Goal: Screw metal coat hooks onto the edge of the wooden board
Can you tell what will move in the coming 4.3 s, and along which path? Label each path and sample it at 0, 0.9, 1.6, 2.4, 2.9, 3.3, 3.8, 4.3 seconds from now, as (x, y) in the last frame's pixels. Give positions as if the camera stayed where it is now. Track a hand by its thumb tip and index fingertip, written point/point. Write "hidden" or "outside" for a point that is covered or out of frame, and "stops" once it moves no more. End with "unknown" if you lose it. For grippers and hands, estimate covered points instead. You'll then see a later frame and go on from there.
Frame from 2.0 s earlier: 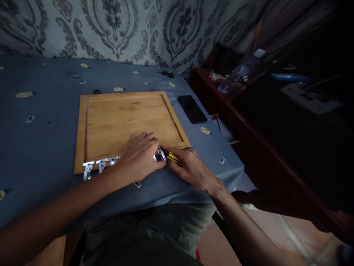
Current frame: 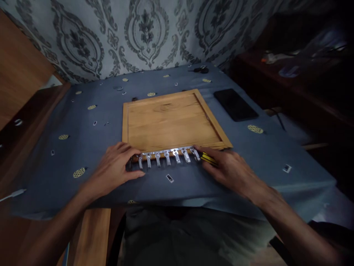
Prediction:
yellow and black screwdriver: (207, 157) (205, 158) (207, 159) (212, 157) (244, 123) (219, 130) stops
metal coat hook rail: (163, 154) (151, 156) (153, 156) stops
left hand: (142, 169)/(142, 156) (196, 166)/(188, 153) (196, 160)/(189, 152) (196, 159)/(191, 153) (196, 160)/(190, 153) (198, 160)/(191, 153) stops
right hand: (206, 160)/(194, 149) (206, 162)/(192, 148) (206, 162)/(191, 149) (209, 159)/(192, 150) (256, 111)/(241, 112) (223, 123)/(219, 125) (216, 125)/(213, 126) (198, 130)/(208, 132)

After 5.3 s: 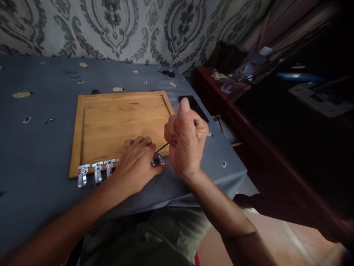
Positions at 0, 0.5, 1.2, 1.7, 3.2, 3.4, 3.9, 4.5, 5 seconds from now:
yellow and black screwdriver: (167, 145) (178, 129) (174, 131) (171, 135) (181, 138) (180, 139) (180, 139) (179, 139) (172, 139)
right hand: (182, 98)/(180, 132) (192, 97)/(175, 133) (187, 110)/(168, 134) (161, 141)/(163, 143) (171, 138)/(170, 143) (170, 140)/(171, 148) (174, 143)/(172, 141) (173, 141)/(172, 140) (158, 143)/(165, 145)

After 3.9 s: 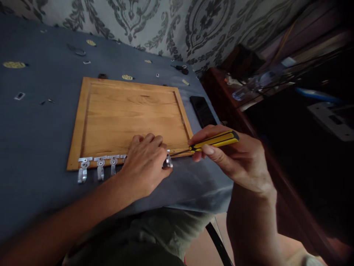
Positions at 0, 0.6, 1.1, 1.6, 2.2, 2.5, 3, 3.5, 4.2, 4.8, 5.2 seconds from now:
yellow and black screwdriver: (205, 144) (203, 144) (194, 144) (195, 146) (179, 148) (176, 155) (195, 143) (197, 145) (196, 146) (206, 145) (201, 142)
right hand: (197, 148)/(192, 145) (196, 146)/(192, 144) (175, 145)/(183, 149) (200, 145)/(185, 148) (212, 102)/(219, 146) (229, 112)/(211, 163) (217, 132)/(196, 128) (209, 136)/(195, 137) (187, 150)/(195, 144) (210, 141)/(204, 137) (205, 138)/(199, 137)

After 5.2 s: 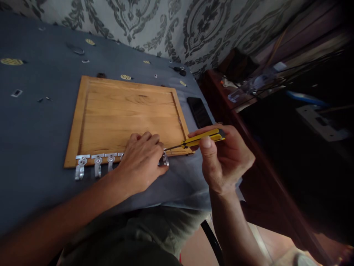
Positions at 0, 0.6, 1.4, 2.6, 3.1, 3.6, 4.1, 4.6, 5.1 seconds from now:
yellow and black screwdriver: (195, 140) (192, 142) (195, 141) (195, 141) (193, 139) (193, 138) (188, 139) (186, 139) (183, 134)
metal coat hook rail: (120, 157) (120, 158) (119, 157) (118, 157) (119, 157) (119, 157) (118, 157) (117, 157) (145, 164)
left hand: (166, 164)/(159, 157) (166, 163)/(159, 157) (165, 162)/(160, 156) (165, 162)/(162, 154) (165, 163)/(161, 155) (165, 163)/(162, 153) (165, 162)/(164, 152) (165, 162)/(160, 153) (172, 149)/(169, 137)
right hand: (199, 136)/(193, 135) (190, 139)/(191, 139) (192, 143)/(185, 142) (183, 142)/(184, 140) (181, 143)/(181, 141) (183, 139)/(179, 136) (172, 146)/(166, 144) (169, 145)/(167, 158) (168, 144)/(168, 156)

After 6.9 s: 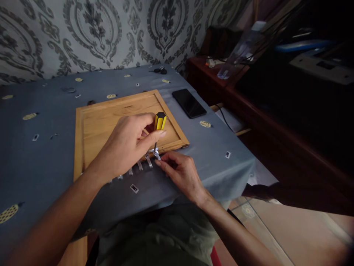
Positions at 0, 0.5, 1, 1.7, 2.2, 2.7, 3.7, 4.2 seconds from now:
yellow and black screwdriver: (159, 127) (160, 128) (159, 129) (166, 125) (159, 128) (156, 126) (163, 146) (162, 144)
metal coat hook rail: (131, 169) (139, 166) (139, 166) (96, 172) (138, 162) (129, 169) (132, 171) (129, 165)
left hand: (165, 130)/(157, 139) (163, 131)/(158, 140) (161, 133)/(157, 141) (170, 123)/(170, 129) (163, 123)/(165, 122) (164, 123)/(168, 124) (186, 107)/(167, 132) (190, 104)/(170, 129)

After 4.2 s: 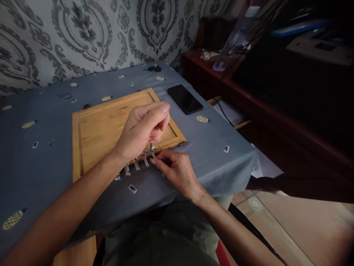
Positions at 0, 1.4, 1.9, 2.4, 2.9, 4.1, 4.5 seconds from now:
yellow and black screwdriver: (151, 143) (150, 138) (148, 139) (143, 135) (147, 139) (152, 136) (151, 135)
left hand: (175, 101)/(159, 128) (170, 107)/(172, 107) (168, 101)/(168, 105) (152, 100)/(151, 101) (157, 106)/(159, 105) (180, 87)/(173, 104) (172, 106)/(177, 107)

